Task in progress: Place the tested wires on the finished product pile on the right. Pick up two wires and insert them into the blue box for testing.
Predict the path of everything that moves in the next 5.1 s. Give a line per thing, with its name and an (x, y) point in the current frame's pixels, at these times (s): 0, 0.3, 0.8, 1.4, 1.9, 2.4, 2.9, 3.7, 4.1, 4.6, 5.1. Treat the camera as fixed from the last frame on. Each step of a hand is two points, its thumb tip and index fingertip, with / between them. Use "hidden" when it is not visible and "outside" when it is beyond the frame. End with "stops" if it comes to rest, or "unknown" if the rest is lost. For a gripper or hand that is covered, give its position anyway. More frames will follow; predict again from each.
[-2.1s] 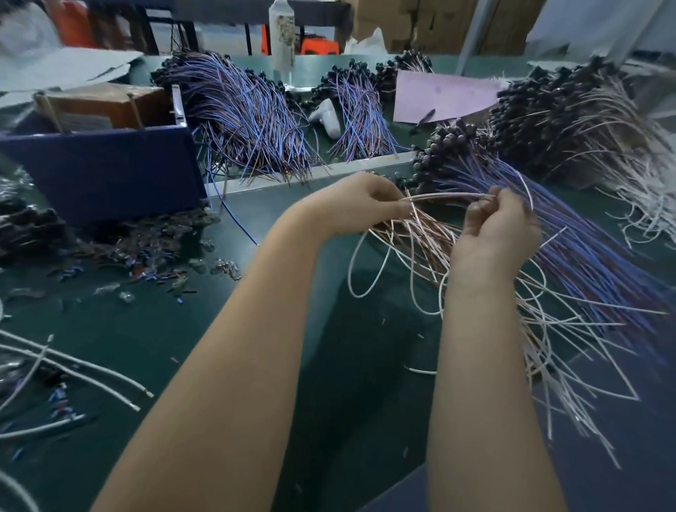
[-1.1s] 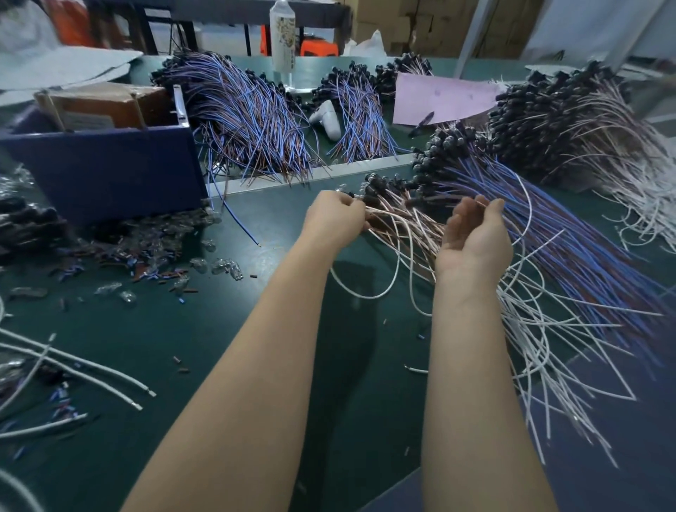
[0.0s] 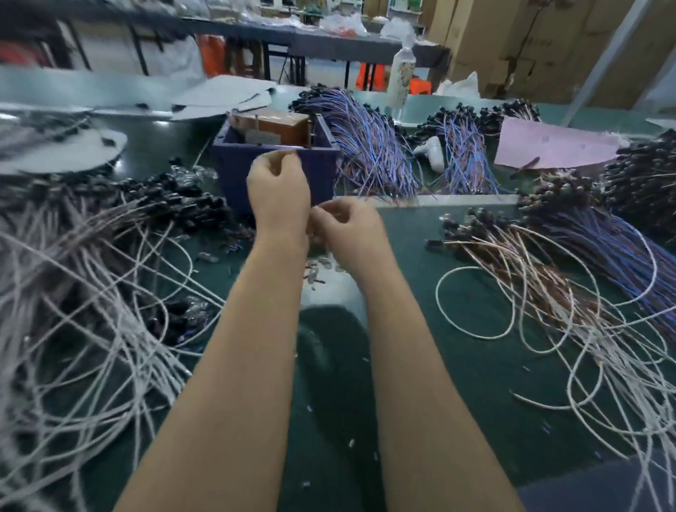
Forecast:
white and brown wire with black bulb socket: hidden hidden hidden (272, 155) (355, 203) (360, 202) (381, 219) (382, 228) (381, 226) (385, 223) (390, 223)
left hand: (290, 157)/(296, 153) (124, 176)/(123, 165) (80, 184)/(78, 173) (229, 157)/(250, 178) (334, 202)/(337, 213) (311, 207)/(319, 219) (305, 202)/(313, 216) (316, 206)/(323, 220) (314, 221)/(319, 230) (322, 220)/(323, 234) (310, 221)/(315, 221)
right hand: (312, 210)/(308, 216) (157, 248)/(147, 246) (171, 246)/(183, 237) (275, 153)/(270, 147) (345, 204)/(334, 218) (339, 207)/(332, 216) (366, 209)/(362, 215) (333, 214)/(325, 219) (347, 213)/(346, 214) (348, 208)/(343, 217) (358, 207)/(356, 211)

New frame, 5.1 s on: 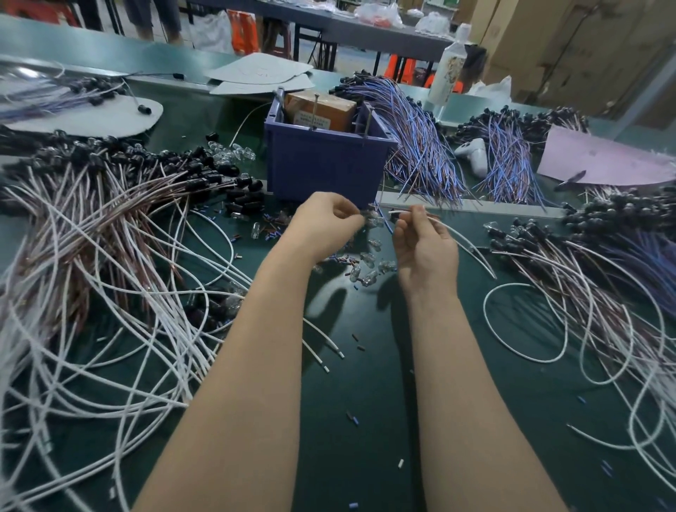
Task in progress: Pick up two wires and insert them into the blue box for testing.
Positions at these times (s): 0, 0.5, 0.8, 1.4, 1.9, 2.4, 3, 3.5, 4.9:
white and brown wire with black bulb socket: (446, 227) (427, 245) (368, 187) (327, 293) (336, 282) (333, 277) (329, 285) (331, 286) (323, 270)
left hand: (360, 216)/(363, 216) (374, 198)/(386, 203) (320, 166)/(335, 174) (315, 160)/(327, 173) (306, 158)/(322, 178) (289, 101)/(303, 124) (279, 148)/(294, 135) (257, 155)/(267, 134) (265, 156)/(271, 133)
right hand: (411, 206)/(411, 210) (373, 202)/(365, 196) (337, 208)/(333, 232) (317, 176)/(312, 187) (379, 165)/(376, 160) (367, 157)/(370, 156) (356, 174)/(363, 152) (365, 172)/(373, 152) (361, 185)/(360, 150)

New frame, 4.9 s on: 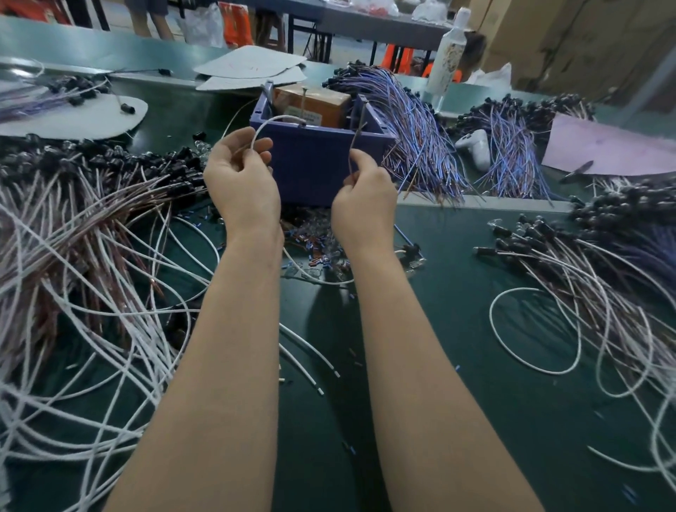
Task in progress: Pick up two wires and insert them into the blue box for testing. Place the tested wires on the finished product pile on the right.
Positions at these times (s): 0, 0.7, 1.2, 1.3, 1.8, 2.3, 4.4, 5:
white and brown wire with black bulb socket: (317, 279) (317, 281) (318, 281) (318, 281) (318, 281) (310, 279) (613, 299) hidden
left hand: (249, 157)/(255, 132) (251, 159)/(256, 135) (244, 163)/(249, 138) (244, 162)/(248, 137) (241, 163)/(246, 138) (291, 69)/(304, 74) (616, 254)/(634, 256) (243, 152)/(242, 144)
right hand: (355, 185)/(354, 147) (353, 185)/(352, 154) (354, 181)/(351, 150) (354, 181)/(351, 149) (355, 178)/(352, 147) (319, 179)/(294, 222) (635, 313)/(621, 303) (271, 232)/(266, 232)

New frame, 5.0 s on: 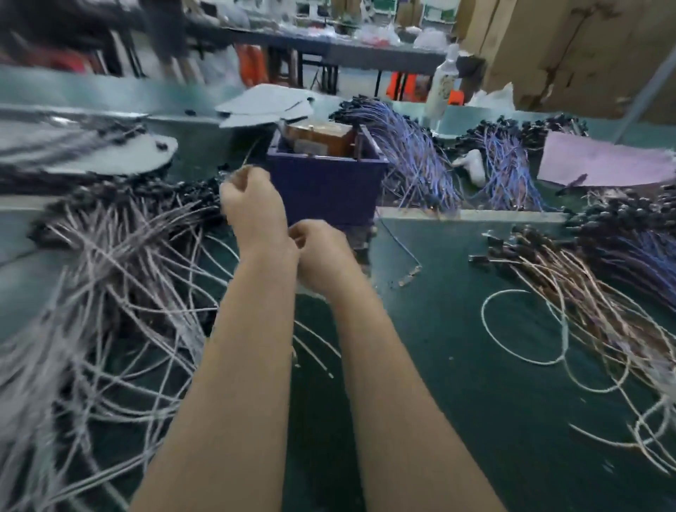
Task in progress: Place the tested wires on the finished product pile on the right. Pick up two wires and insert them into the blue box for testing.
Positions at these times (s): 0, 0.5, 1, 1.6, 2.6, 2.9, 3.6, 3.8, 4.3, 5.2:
white and brown wire with black bulb socket: hidden hidden (195, 235) (291, 155) (367, 208) (362, 202) (378, 168) (398, 172) (377, 143) (414, 159)
left hand: (262, 180)/(261, 174) (109, 197)/(114, 195) (115, 198)/(109, 191) (255, 163)/(273, 193) (325, 204)/(337, 207) (320, 200)/(333, 203) (344, 184)/(351, 180) (337, 201)/(348, 209) (336, 202)/(345, 207) (347, 207)/(350, 213)
right hand: (284, 244)/(280, 244) (156, 233)/(164, 212) (200, 227)/(207, 229) (302, 149)/(298, 142) (388, 209)/(387, 210) (372, 207)/(374, 205) (343, 189)/(340, 190) (374, 173)/(376, 178) (341, 203)/(335, 202) (353, 198)/(357, 197)

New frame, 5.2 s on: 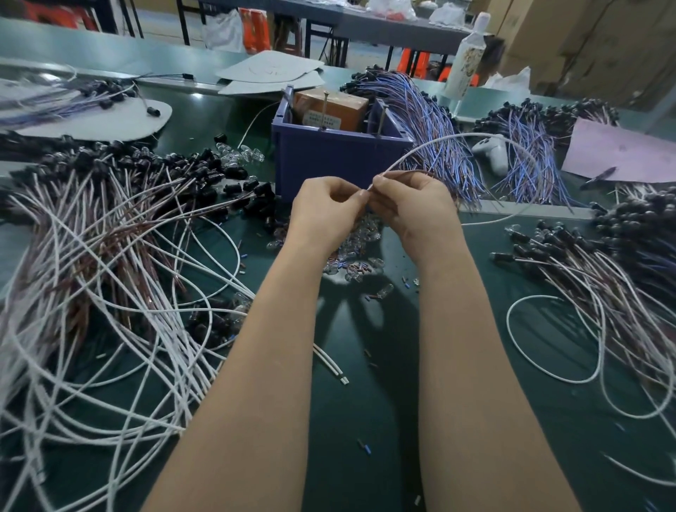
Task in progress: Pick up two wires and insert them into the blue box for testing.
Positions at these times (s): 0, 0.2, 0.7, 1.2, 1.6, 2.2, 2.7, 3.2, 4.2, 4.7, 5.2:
white and brown wire with black bulb socket: (449, 138) (451, 130) (456, 150) (451, 184) (329, 200) (345, 235) (339, 219) (340, 214) (340, 209) (339, 212) (340, 206)
left hand: (365, 191)/(368, 199) (371, 186)/(374, 196) (356, 193)/(362, 177) (347, 165)/(372, 167) (303, 135)/(329, 150) (309, 153)/(327, 160) (316, 157)/(328, 166) (306, 161)/(312, 154) (305, 154)/(313, 171) (354, 187)/(358, 203) (308, 169)/(327, 191)
right hand: (371, 181)/(378, 181) (374, 175)/(374, 180) (377, 166)/(383, 173) (348, 167)/(332, 180) (383, 56)/(373, 100) (396, 163)/(388, 184) (407, 175)/(402, 155) (403, 175)/(397, 156) (401, 179)/(383, 161) (381, 150)/(378, 156) (404, 163)/(391, 150)

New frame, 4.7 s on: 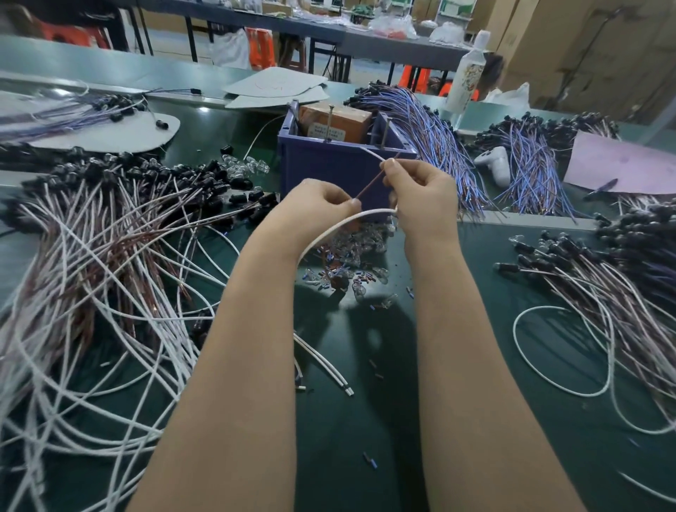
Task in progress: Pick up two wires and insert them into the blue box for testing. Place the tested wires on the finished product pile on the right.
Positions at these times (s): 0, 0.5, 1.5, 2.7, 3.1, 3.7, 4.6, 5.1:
white and brown wire with black bulb socket: (343, 222) (345, 216) (343, 214) (305, 210) (550, 334) (642, 321) hidden hidden
left hand: (359, 197)/(362, 213) (314, 180)/(332, 201) (305, 196)/(325, 213) (367, 167)/(352, 158) (531, 34)/(508, 41) (630, 283)/(648, 287) (134, 154)/(133, 145) (386, 120)/(386, 180)
right hand: (385, 161)/(382, 167) (408, 174)/(395, 161) (414, 175)/(402, 161) (374, 126)/(346, 161) (614, 184)/(580, 189) outside/(670, 323) (189, 234)/(182, 243) (378, 135)/(368, 124)

